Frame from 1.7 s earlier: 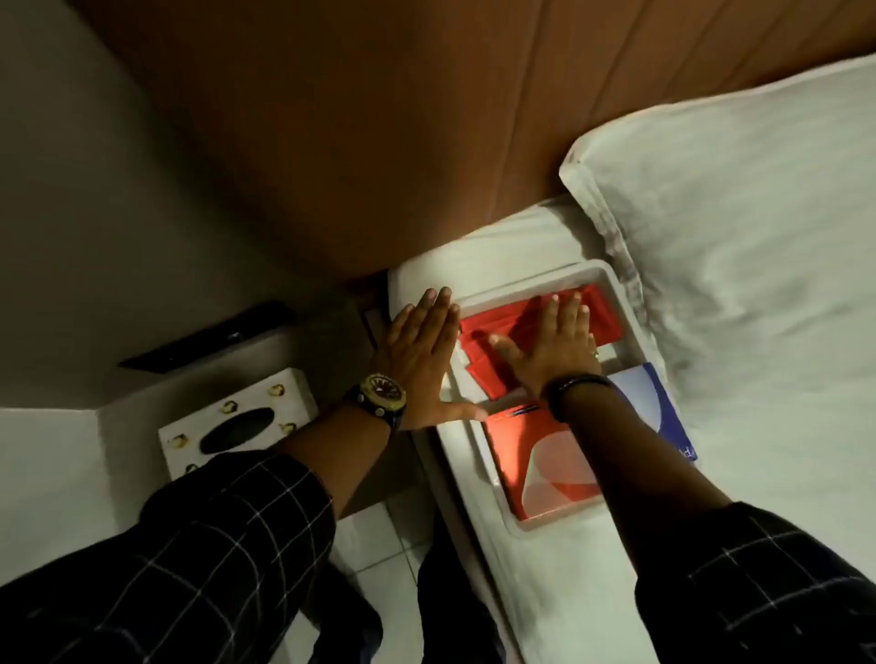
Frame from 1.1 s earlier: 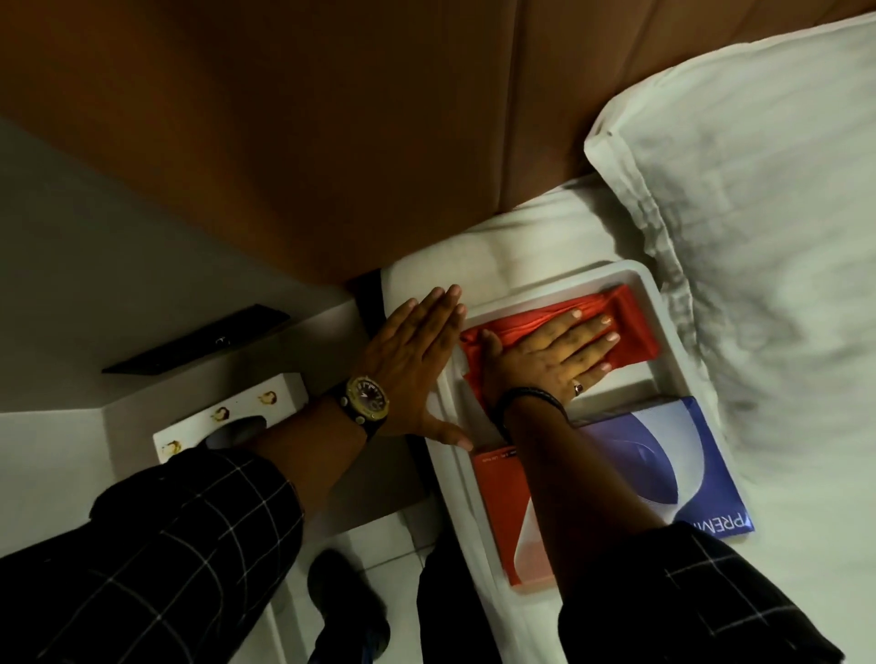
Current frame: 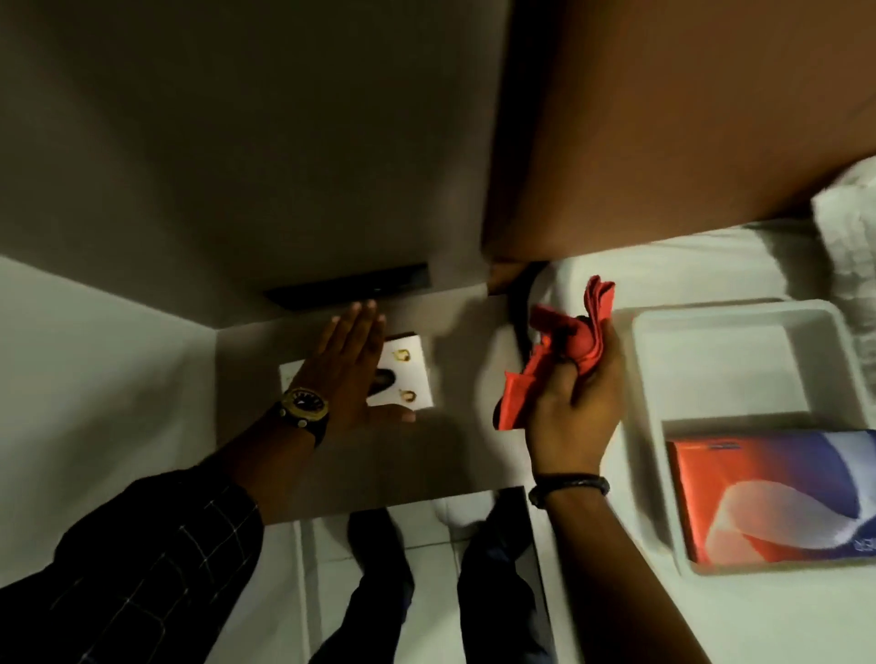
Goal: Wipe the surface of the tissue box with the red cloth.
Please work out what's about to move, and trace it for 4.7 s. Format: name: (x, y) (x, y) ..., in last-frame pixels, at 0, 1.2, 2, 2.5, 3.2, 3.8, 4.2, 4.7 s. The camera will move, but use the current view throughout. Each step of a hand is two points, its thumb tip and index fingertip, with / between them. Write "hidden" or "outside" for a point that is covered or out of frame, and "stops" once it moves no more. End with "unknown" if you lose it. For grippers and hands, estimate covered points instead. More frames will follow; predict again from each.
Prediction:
red cloth: (558, 349) (392, 379) (392, 366) (389, 370) (374, 380) (365, 382) (357, 377) (385, 363)
left hand: (415, 410)/(378, 314) (330, 429)/(309, 347) stops
right hand: (575, 349)/(603, 305) (373, 412)/(383, 376) (364, 359)/(393, 328) (360, 364)/(385, 331) (353, 401)/(366, 367) (348, 406)/(356, 373) (330, 369)/(343, 336) (359, 355)/(377, 323)

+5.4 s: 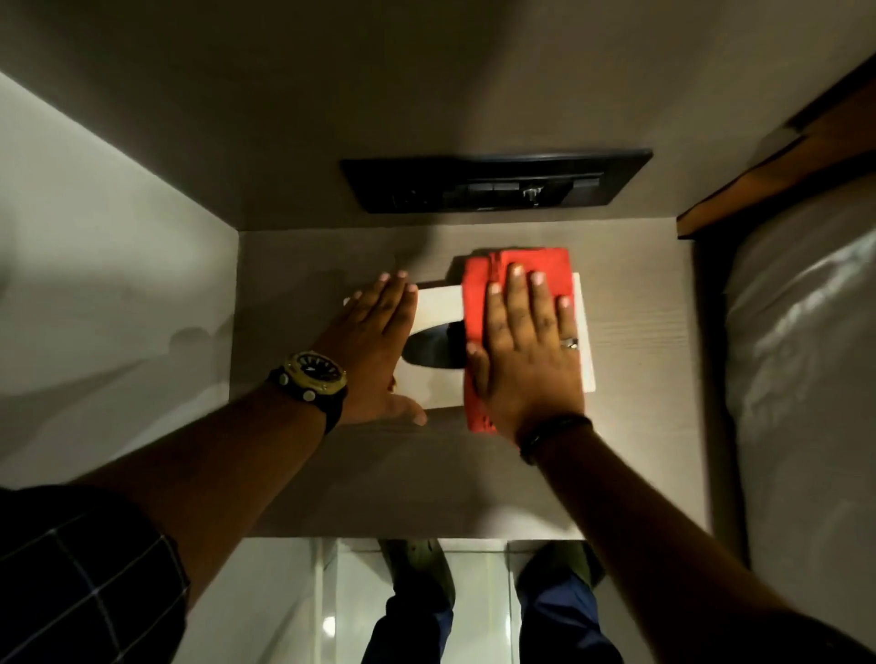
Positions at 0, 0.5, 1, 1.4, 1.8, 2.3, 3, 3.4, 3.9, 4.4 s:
red cloth: (519, 335) (533, 321) (552, 325) (544, 340) (474, 339) (482, 344) (379, 352) (389, 348) (386, 362) (400, 347)
left hand: (431, 415)/(410, 277) (433, 414)/(413, 275) (432, 412)/(413, 273) (434, 411)/(414, 272) (428, 413)/(412, 277) (526, 367)/(510, 282) (419, 355)/(394, 292) (439, 357)/(429, 280) (402, 332)/(342, 291) (436, 350)/(442, 279)
right hand: (477, 342)/(500, 286) (492, 302)/(529, 255) (519, 311)/(566, 265) (509, 356)/(537, 302) (437, 341)/(463, 289) (538, 298)/(552, 249) (536, 298)/(547, 253) (520, 304)/(547, 253) (519, 304)/(554, 249) (523, 296)/(565, 241)

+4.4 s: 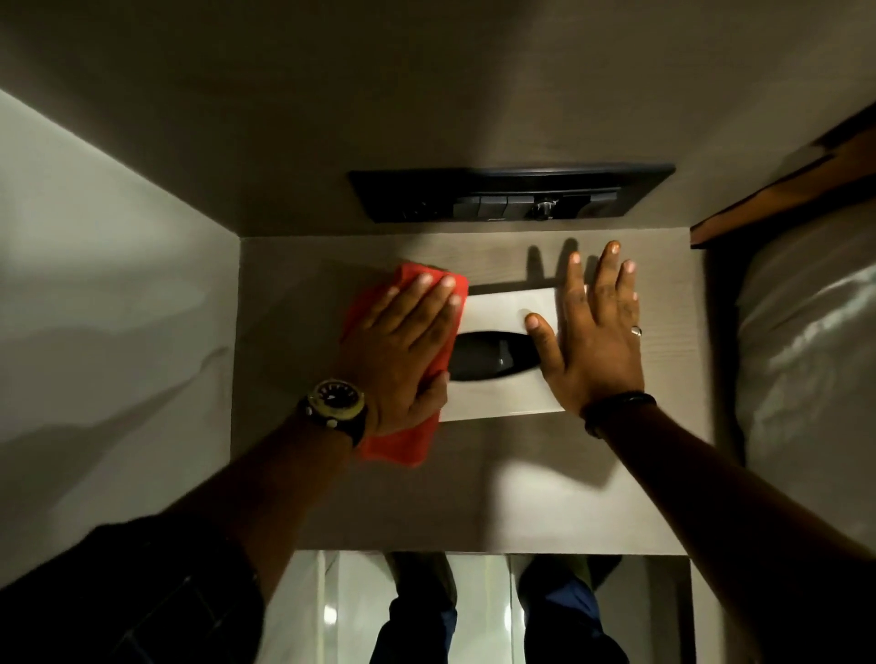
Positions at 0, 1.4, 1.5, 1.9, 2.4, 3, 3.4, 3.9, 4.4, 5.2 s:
red cloth: (407, 363) (387, 361) (385, 373) (445, 350) (417, 347) (400, 354) (446, 351) (450, 335) (572, 347) (574, 347)
left hand: (443, 366)/(450, 293) (424, 329)/(361, 270) (421, 350)/(354, 292) (515, 395)/(491, 323) (478, 361)/(448, 268) (490, 400)/(443, 307) (495, 394)/(455, 285) (412, 413)/(383, 268) (413, 416)/(383, 259) (420, 415)/(391, 258)
right hand: (533, 313)/(576, 255) (539, 308)/(589, 255) (541, 308)/(591, 255) (541, 310)/(586, 257) (553, 305)/(598, 255) (549, 306)/(598, 256) (553, 304)/(598, 256) (388, 345)/(432, 286) (538, 344)/(580, 294) (522, 356)/(569, 297)

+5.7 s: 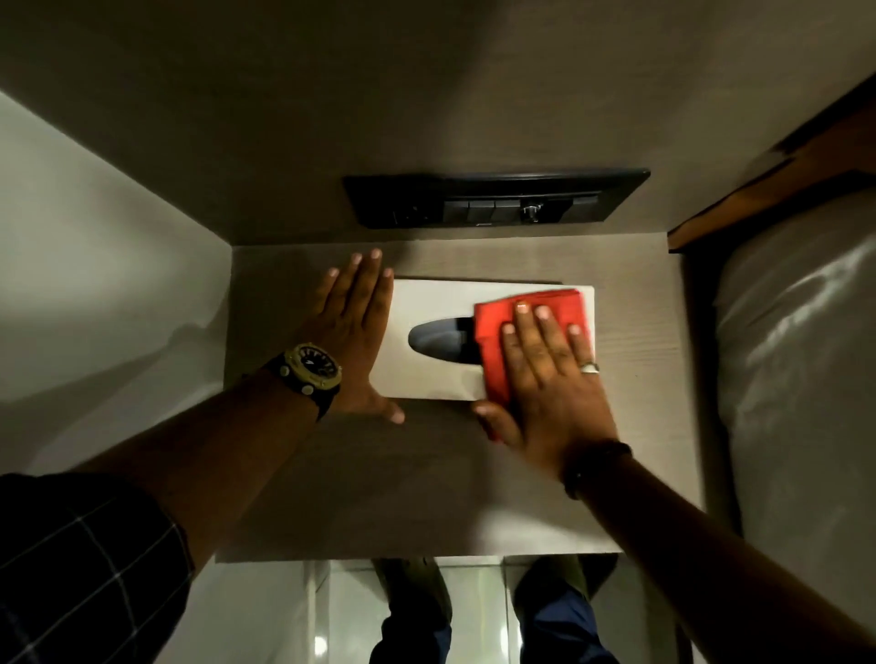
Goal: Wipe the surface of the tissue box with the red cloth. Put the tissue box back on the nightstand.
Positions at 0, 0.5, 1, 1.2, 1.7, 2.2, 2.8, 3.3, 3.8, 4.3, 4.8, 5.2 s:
red cloth: (534, 359) (546, 327) (555, 349) (559, 345) (647, 351) outside outside outside stops
left hand: (413, 412)/(382, 260) (413, 410)/(378, 261) (414, 411)/(384, 263) (414, 412)/(384, 264) (432, 419)/(384, 263) outside outside outside outside outside outside unknown
right hand: (478, 395)/(510, 329) (484, 309)/(536, 255) (526, 348)/(554, 294) (534, 330)/(576, 284) (713, 332)/(733, 285) unknown

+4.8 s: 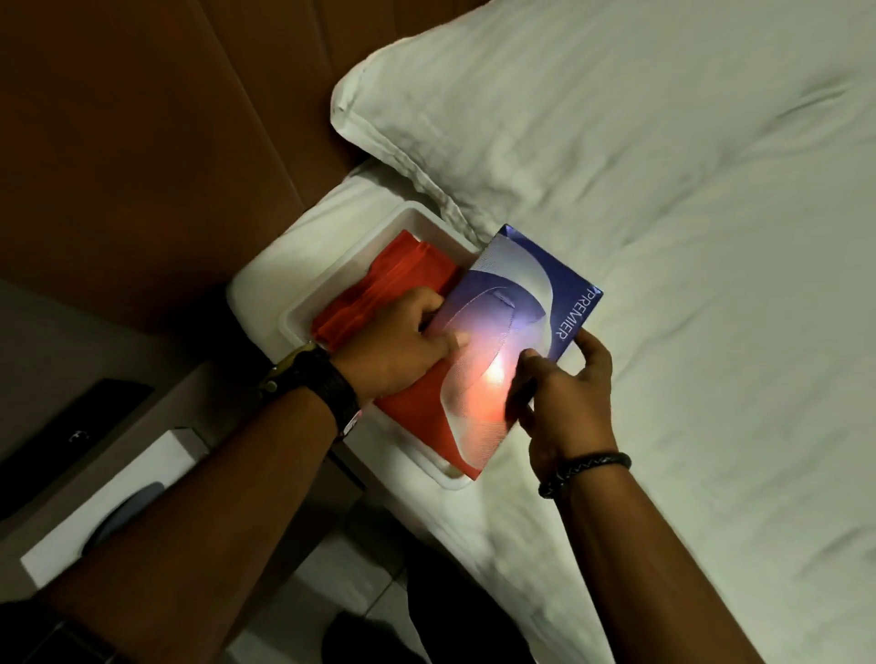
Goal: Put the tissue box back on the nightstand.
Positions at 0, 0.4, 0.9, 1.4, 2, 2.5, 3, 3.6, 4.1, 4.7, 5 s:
white tissue box cover with oval slot: (120, 518) (120, 518) (120, 518) (120, 518) (124, 516) (126, 517) (128, 512) (124, 560) (196, 584) (193, 569) (191, 570)
blue and red Premier tissue carton: (490, 349) (644, 448) (621, 493) (425, 583) stops
left hand: (466, 333)/(455, 317) (603, 417)/(611, 388) (565, 508)/(567, 450) (73, 546)/(87, 526) (40, 567)/(56, 577) (44, 570)/(61, 587) (43, 563)/(62, 573) (16, 628)/(44, 630) (119, 643)/(136, 651) (109, 627)/(132, 636) (110, 633)/(133, 637)
right hand: (525, 356)/(561, 325) (695, 452)/(718, 434) (678, 477)/(734, 485) (152, 466)/(181, 450) (178, 446)/(198, 467) (184, 443)/(197, 470) (179, 444)/(193, 460) (187, 484)/(210, 493) (241, 513)/(255, 529) (240, 502)/(259, 515) (235, 502)/(251, 517)

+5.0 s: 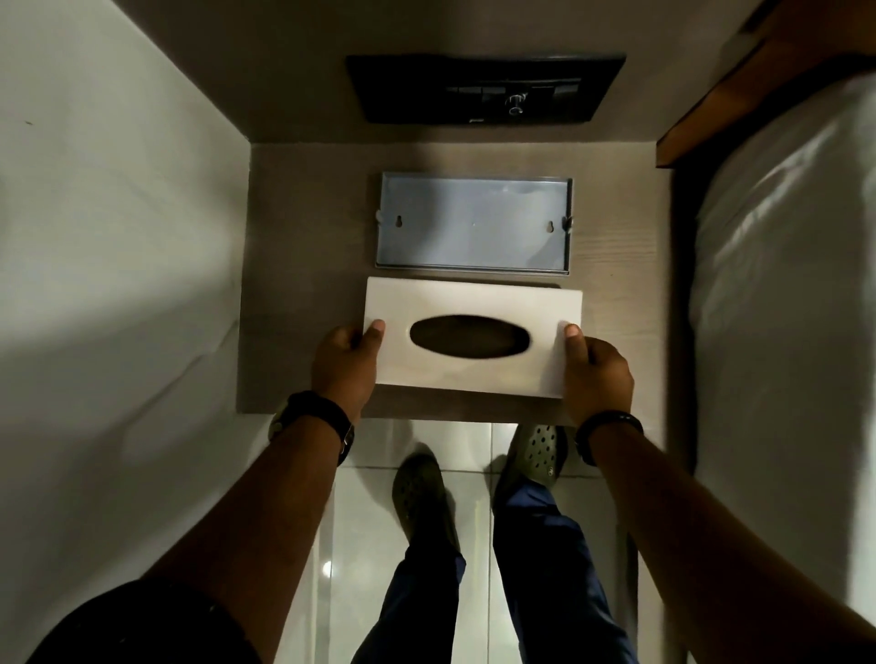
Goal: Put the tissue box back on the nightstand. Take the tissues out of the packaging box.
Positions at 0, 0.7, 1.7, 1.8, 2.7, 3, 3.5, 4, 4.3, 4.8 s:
left hand: (377, 319)/(377, 338) (704, 648)/(634, 544) outside outside unknown
right hand: (576, 323)/(563, 349) outside outside outside unknown

